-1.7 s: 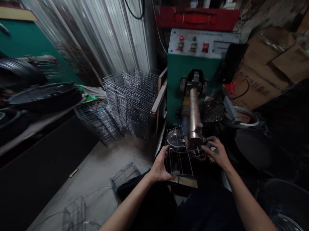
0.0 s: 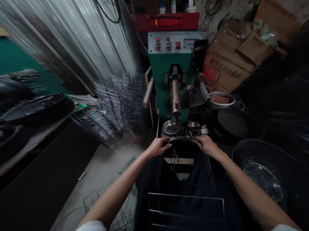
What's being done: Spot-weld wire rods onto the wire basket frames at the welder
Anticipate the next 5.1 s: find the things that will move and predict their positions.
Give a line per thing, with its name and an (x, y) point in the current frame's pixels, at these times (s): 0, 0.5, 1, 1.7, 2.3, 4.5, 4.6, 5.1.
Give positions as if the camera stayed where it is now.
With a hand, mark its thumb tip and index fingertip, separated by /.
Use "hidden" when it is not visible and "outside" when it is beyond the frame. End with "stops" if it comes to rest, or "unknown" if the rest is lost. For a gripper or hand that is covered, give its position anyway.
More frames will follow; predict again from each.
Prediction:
wire basket frame with arched handle: (186, 189) (190, 193) (187, 184) (186, 176) (188, 175) (167, 148) (168, 145) (165, 141)
short thin wire rod: hidden hidden hidden hidden hidden hidden (228, 141) (182, 131)
left hand: (170, 144)/(170, 141) (175, 138)/(175, 140) (171, 134)/(172, 135) (168, 129)/(168, 131) (167, 129)/(169, 130) (162, 170)/(153, 149) (163, 166)/(155, 146) (156, 162)/(152, 142)
right hand: (193, 140)/(189, 140) (194, 140)/(191, 138) (189, 134)/(187, 136) (184, 128)/(185, 131) (184, 128)/(184, 131) (245, 155)/(244, 156) (230, 144)/(227, 142) (185, 136)/(180, 133)

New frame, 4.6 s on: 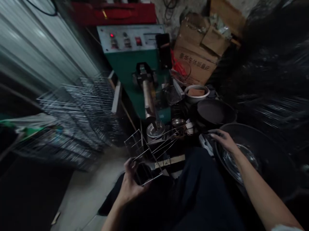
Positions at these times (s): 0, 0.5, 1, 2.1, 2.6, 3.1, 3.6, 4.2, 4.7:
wire basket frame with arched handle: (151, 154) (146, 151) (144, 150) (140, 148) (141, 144) (144, 156) (120, 150) (127, 140) (122, 136)
short thin wire rod: (209, 133) (163, 135) (159, 136) (157, 133) hidden hidden hidden hidden hidden
left hand: (148, 180)/(135, 160) (141, 177)/(132, 156) (138, 175)/(129, 154) (135, 171)/(126, 151) (134, 166)/(125, 146) (138, 183)/(128, 158) (111, 192)/(96, 153) (109, 177)/(87, 145) (97, 171)/(76, 141)
right hand: (210, 136)/(208, 134) (167, 139)/(161, 138) (164, 139)/(157, 138) (160, 133)/(158, 133) (191, 125)/(190, 125) unknown

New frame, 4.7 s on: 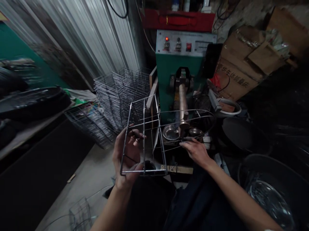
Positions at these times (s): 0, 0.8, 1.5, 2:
wire basket frame with arched handle: (155, 133) (151, 128) (154, 120) (150, 131)
short thin wire rod: (181, 142) (182, 138) (185, 132) hidden
left hand: (144, 167)/(131, 130) (141, 153)/(128, 121) (140, 138)/(130, 111) (133, 160)/(127, 123)
right hand: (187, 147)/(178, 145) (188, 142)/(181, 139) (189, 137)/(184, 136) (193, 164)/(187, 161)

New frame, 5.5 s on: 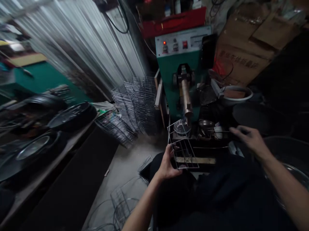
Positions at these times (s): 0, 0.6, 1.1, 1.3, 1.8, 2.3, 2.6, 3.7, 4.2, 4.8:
wire basket frame with arched handle: (187, 144) (182, 138) (184, 134) (185, 134) (185, 132) (185, 131) (186, 130) (184, 131) (184, 131) (187, 134)
left hand: (183, 168)/(175, 145) (180, 158)/(172, 138) (181, 152)/(175, 133) (181, 150)/(176, 132) (182, 147)/(177, 130) (182, 145)/(178, 129) (181, 144)/(178, 128) (184, 143)/(177, 129) (186, 142)/(177, 128) (185, 147)/(178, 134)

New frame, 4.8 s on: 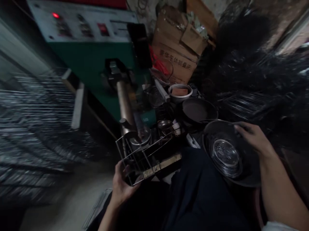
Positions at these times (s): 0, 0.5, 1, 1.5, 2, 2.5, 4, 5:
wire basket frame with arched handle: (140, 154) (143, 162) (143, 157) (143, 154) (142, 153) (153, 188) (141, 159) (138, 158)
short thin wire rod: (232, 124) (161, 139) (158, 139) (158, 136) (157, 136) hidden hidden hidden
left hand: (140, 174)/(127, 160) (140, 186)/(128, 167) (140, 184)/(126, 165) (139, 180)/(126, 161) (139, 178)/(127, 160) (110, 198)/(105, 180) (139, 183)/(124, 159) (139, 185)/(121, 162)
right hand: (233, 126)/(230, 126) (170, 130)/(178, 133) (165, 131)/(173, 134) (165, 128)/(172, 131) (164, 128)/(172, 131) (175, 144)/(175, 144) (157, 132)/(165, 134) (156, 138)/(162, 140)

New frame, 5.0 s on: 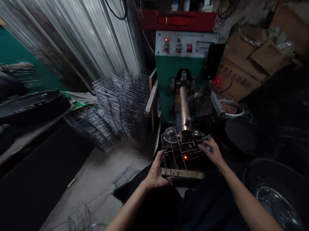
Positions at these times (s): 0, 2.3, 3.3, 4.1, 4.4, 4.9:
wire basket frame with arched handle: (178, 154) (192, 211) (189, 214) (191, 211) stops
left hand: (172, 178)/(166, 150) (155, 188)/(154, 177) (174, 149)/(176, 150) (173, 145)/(174, 149) stops
right hand: (199, 145)/(202, 149) (201, 158)/(197, 156) (191, 149)/(190, 152) (189, 145)/(187, 147) stops

